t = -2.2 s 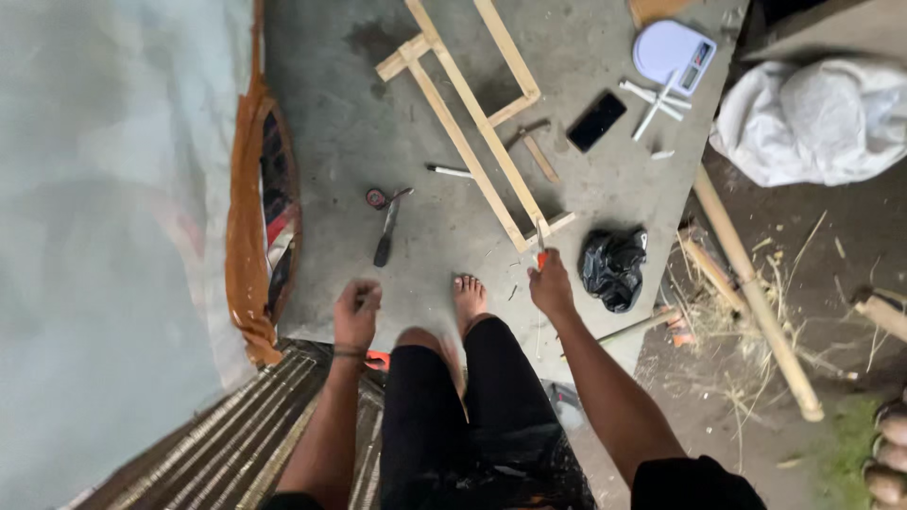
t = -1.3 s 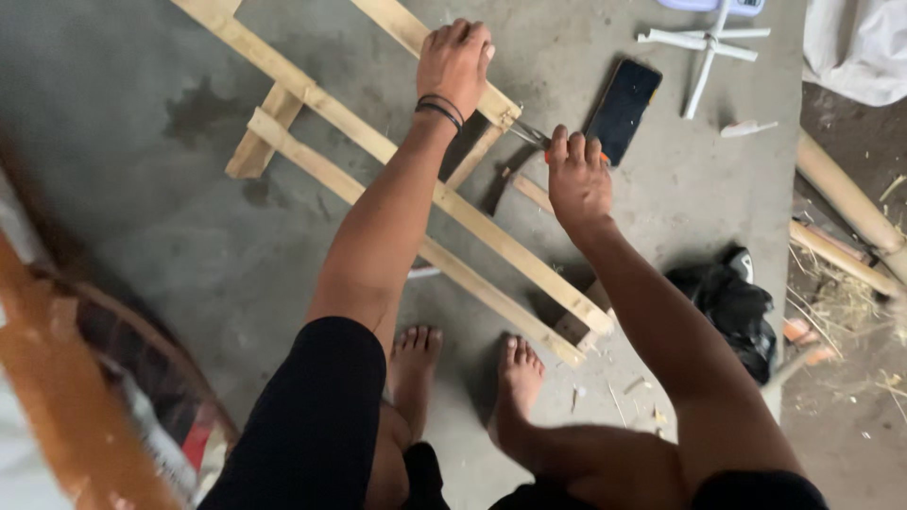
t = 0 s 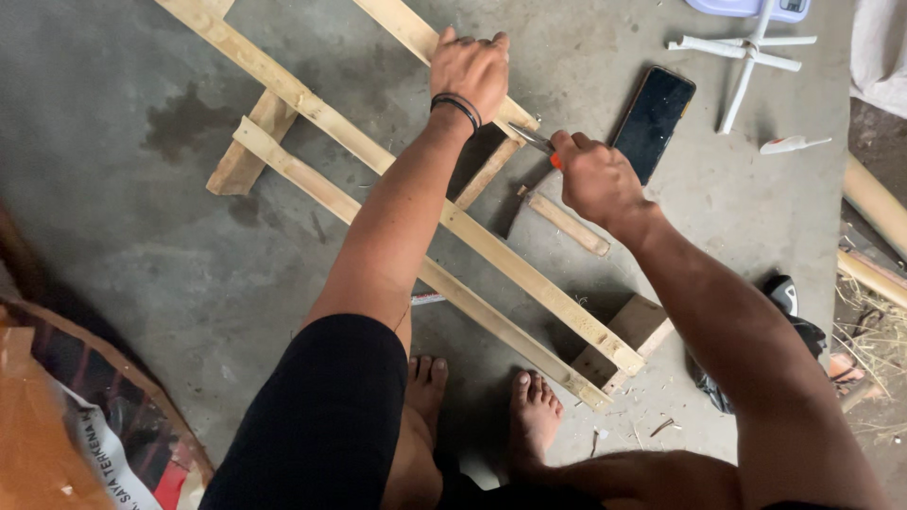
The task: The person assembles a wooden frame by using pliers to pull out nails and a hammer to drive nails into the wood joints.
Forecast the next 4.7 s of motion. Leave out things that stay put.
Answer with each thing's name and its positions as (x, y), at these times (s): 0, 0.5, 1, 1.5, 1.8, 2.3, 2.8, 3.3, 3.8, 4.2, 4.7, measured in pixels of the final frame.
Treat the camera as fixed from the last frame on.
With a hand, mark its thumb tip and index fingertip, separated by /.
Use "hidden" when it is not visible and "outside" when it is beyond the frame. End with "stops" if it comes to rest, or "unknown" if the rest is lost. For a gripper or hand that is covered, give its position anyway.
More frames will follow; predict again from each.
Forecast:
orange-handled needle-nose pliers: (550, 153) (558, 151) (553, 159) (558, 165) (551, 173) (547, 177) stops
right hand: (576, 172)/(560, 144) (569, 172)/(556, 146) (561, 187)/(557, 163) (557, 187)/(553, 185) (566, 187)/(536, 187) (541, 188)/(528, 193) (528, 197)/(545, 176) (532, 196)/(544, 187) (540, 183)/(533, 196) (547, 177)/(535, 199) (532, 186)/(526, 188)

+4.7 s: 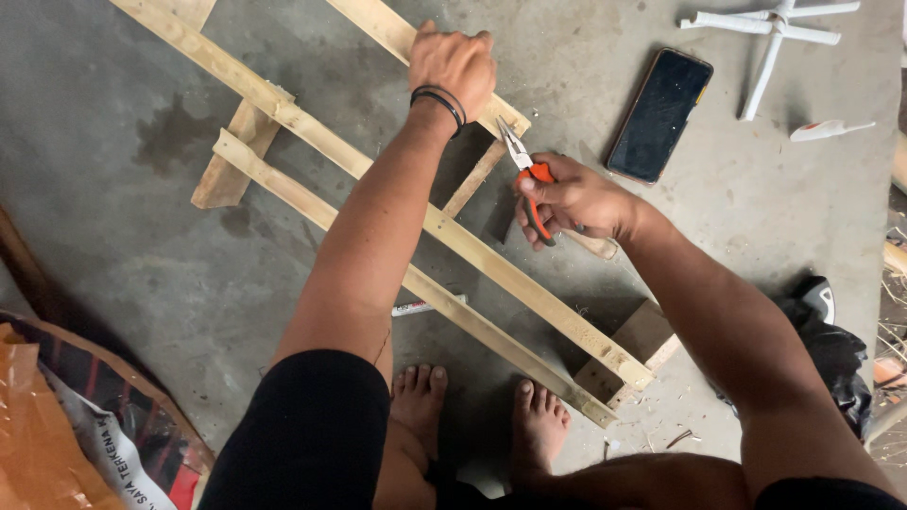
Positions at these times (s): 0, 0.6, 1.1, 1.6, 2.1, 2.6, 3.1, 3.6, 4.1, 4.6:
orange-handled needle-nose pliers: (533, 174) (532, 173) (534, 183) (533, 179) (526, 180) (521, 185) (607, 199) (586, 199) (503, 206) (458, 190)
left hand: (485, 55)/(479, 59) (480, 57)/(477, 64) (483, 55)/(477, 59) (484, 57)/(477, 62) (482, 54)/(477, 57) (485, 53)/(479, 59) (483, 50)/(478, 57) (482, 47)/(477, 49) (472, 67)/(456, 65) (484, 189)/(469, 185)
right hand: (521, 183)/(517, 185) (523, 178)/(521, 186) (531, 189)/(514, 196) (526, 185)/(517, 198) (516, 188)/(511, 196) (514, 188)/(504, 194) (595, 215)/(605, 201) (569, 217)/(577, 212) (490, 232)/(488, 217) (511, 226)/(496, 207)

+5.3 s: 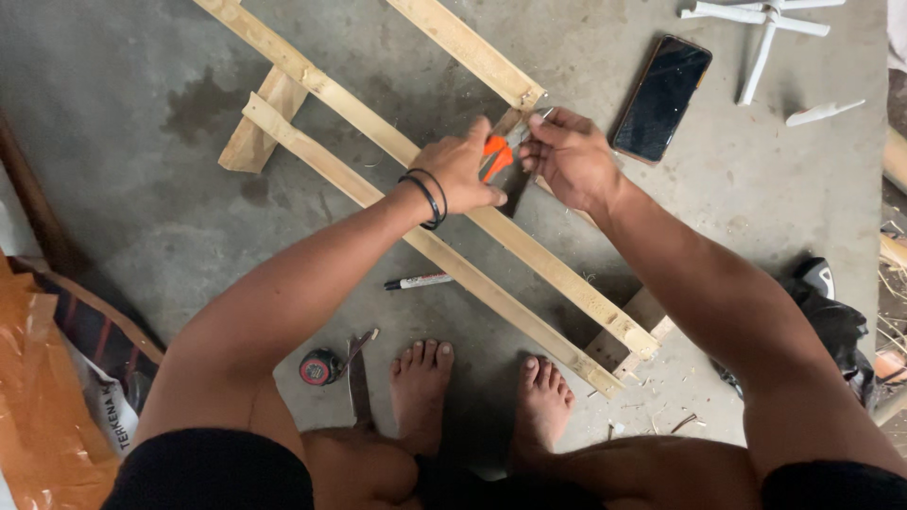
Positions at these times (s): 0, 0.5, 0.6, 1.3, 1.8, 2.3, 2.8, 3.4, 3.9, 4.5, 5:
orange-handled needle-nose pliers: (496, 150) (490, 149) (490, 148) (480, 145) (482, 133) (492, 125) stops
wooden-handled hammer: (547, 187) (547, 187) (547, 187) (547, 187) (547, 187) (547, 187) (547, 187) (547, 187) (547, 187) (559, 131) (710, 138)
left hand: (497, 203)/(486, 138) (510, 209)/(471, 155) (510, 208)/(467, 153) (514, 194)/(450, 144) (504, 180)/(453, 132) (501, 156)/(469, 122) (502, 152)/(470, 126) (492, 145)/(473, 125) stops
right hand: (532, 117)/(529, 123) (501, 146)/(497, 128) (495, 147)/(486, 140) (492, 143)/(484, 162) (490, 130)/(476, 148) (501, 124)/(487, 139) (529, 127)/(533, 117) (524, 116)/(539, 92) (547, 188)/(562, 143) (578, 164)/(588, 150) (642, 160)/(652, 141)

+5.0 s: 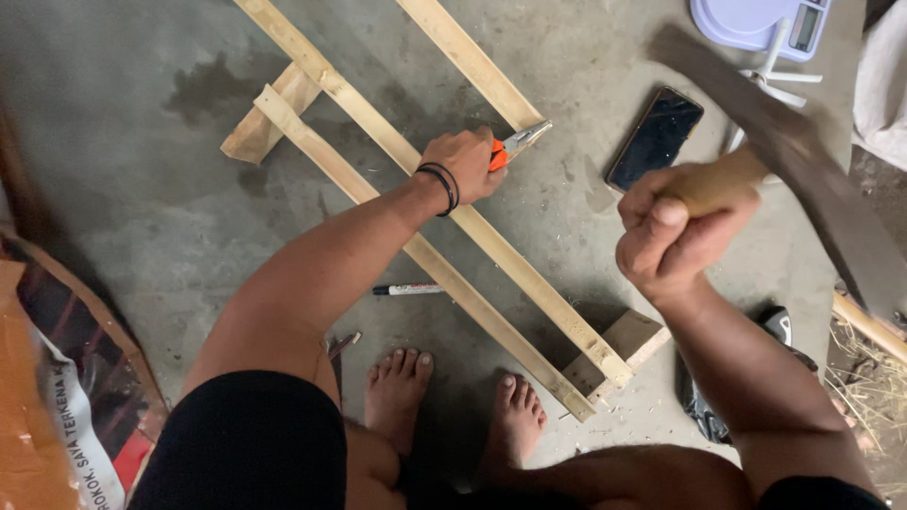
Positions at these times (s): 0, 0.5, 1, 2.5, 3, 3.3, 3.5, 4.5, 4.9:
orange-handled needle-nose pliers: (503, 152) (502, 153) (501, 153) (476, 124) (534, 154) (584, 180) (589, 186) (568, 184) (567, 178)
wooden-handled hammer: (737, 167) (622, 125) (601, 145) (601, 169) (562, 203) (544, 191) stops
left hand: (501, 172)/(478, 152) (500, 174)/(477, 154) (499, 172)/(478, 154) (499, 132)/(473, 138) (527, 142)/(518, 167) (570, 169)/(580, 182) (546, 152)/(547, 153) (540, 70)/(522, 88) (539, 73)/(519, 92)
right hand: (640, 197)/(649, 182) (603, 176)/(615, 177) (586, 187)/(598, 191) (593, 204)/(596, 216) (574, 224)/(583, 202) (595, 198)/(567, 196) (581, 192)/(569, 188) (571, 197)/(544, 202) (574, 190)/(546, 200)

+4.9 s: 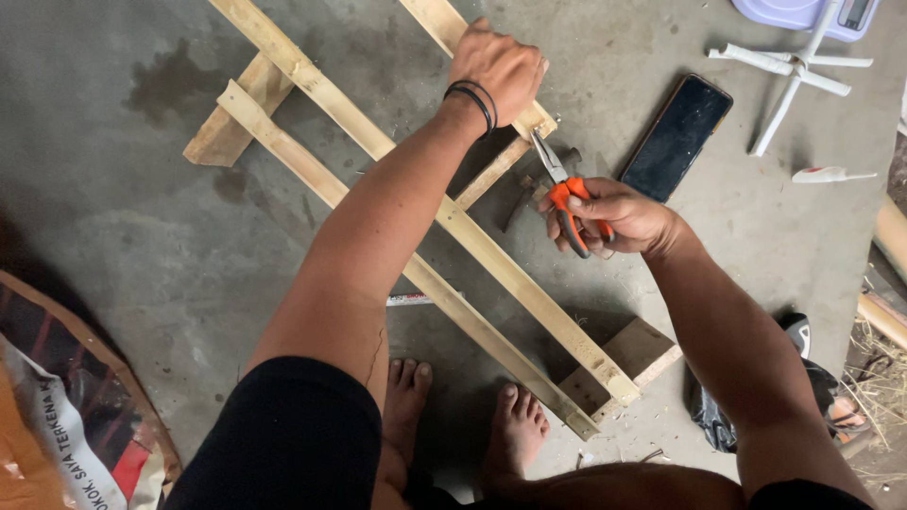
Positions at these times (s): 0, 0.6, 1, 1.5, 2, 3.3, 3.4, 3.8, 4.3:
orange-handled needle-nose pliers: (567, 191) (567, 187) (563, 188) (559, 186) (607, 130) (587, 80) stops
wooden-handled hammer: (536, 191) (536, 191) (536, 191) (536, 191) (536, 191) (573, 169) (570, 162) (589, 163) (612, 144)
left hand: (542, 57)/(518, 79) (539, 61)/(515, 84) (532, 63)/(513, 82) (525, 67)/(510, 80) (526, 64)/(509, 77) (521, 71)/(510, 85) (521, 72)/(512, 86) (519, 64)/(510, 78) (528, 67)/(514, 77)
right hand: (575, 202)/(544, 207) (560, 205)/(555, 213) (545, 215)/(555, 213) (547, 214)/(554, 212) (603, 139)/(598, 135) (579, 210)/(591, 192) (579, 204)/(592, 182) (582, 210)/(598, 196) (602, 185)/(588, 197)

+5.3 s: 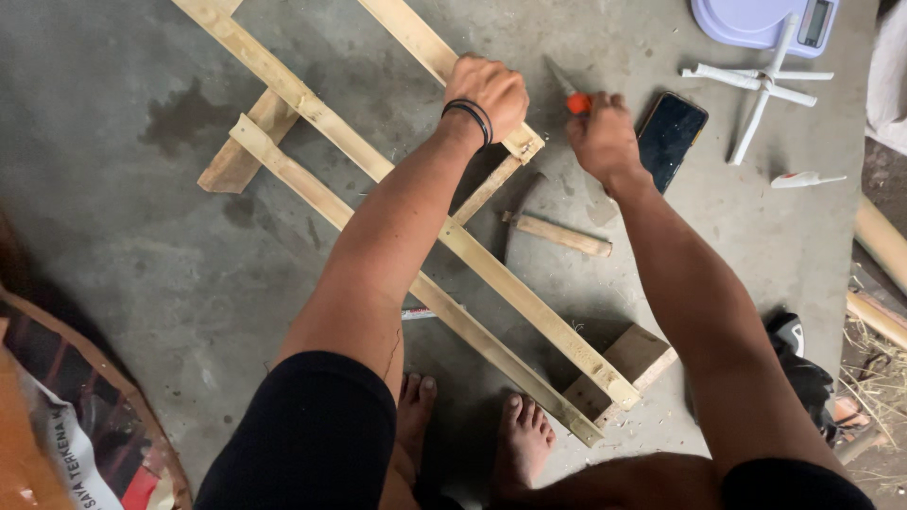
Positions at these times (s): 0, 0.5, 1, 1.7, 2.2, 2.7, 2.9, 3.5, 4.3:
orange-handled needle-nose pliers: (575, 101) (555, 210) (551, 202) (568, 213) (550, 208) (542, 189) stops
left hand: (517, 93)/(503, 106) (516, 94)/(503, 107) (517, 94)/(501, 108) (528, 84)/(505, 99) (516, 66)/(495, 80) (511, 68)/(494, 86) (517, 66)/(503, 83) (525, 63)/(505, 85) (519, 72)/(501, 87)
right hand: (565, 128)/(589, 95) (567, 223)/(540, 218) (563, 213)/(529, 215) (564, 231)/(550, 220) (555, 228)/(531, 214) (545, 206)/(522, 204) (544, 209)/(518, 202) (529, 221)/(521, 213) (537, 212)/(550, 193)

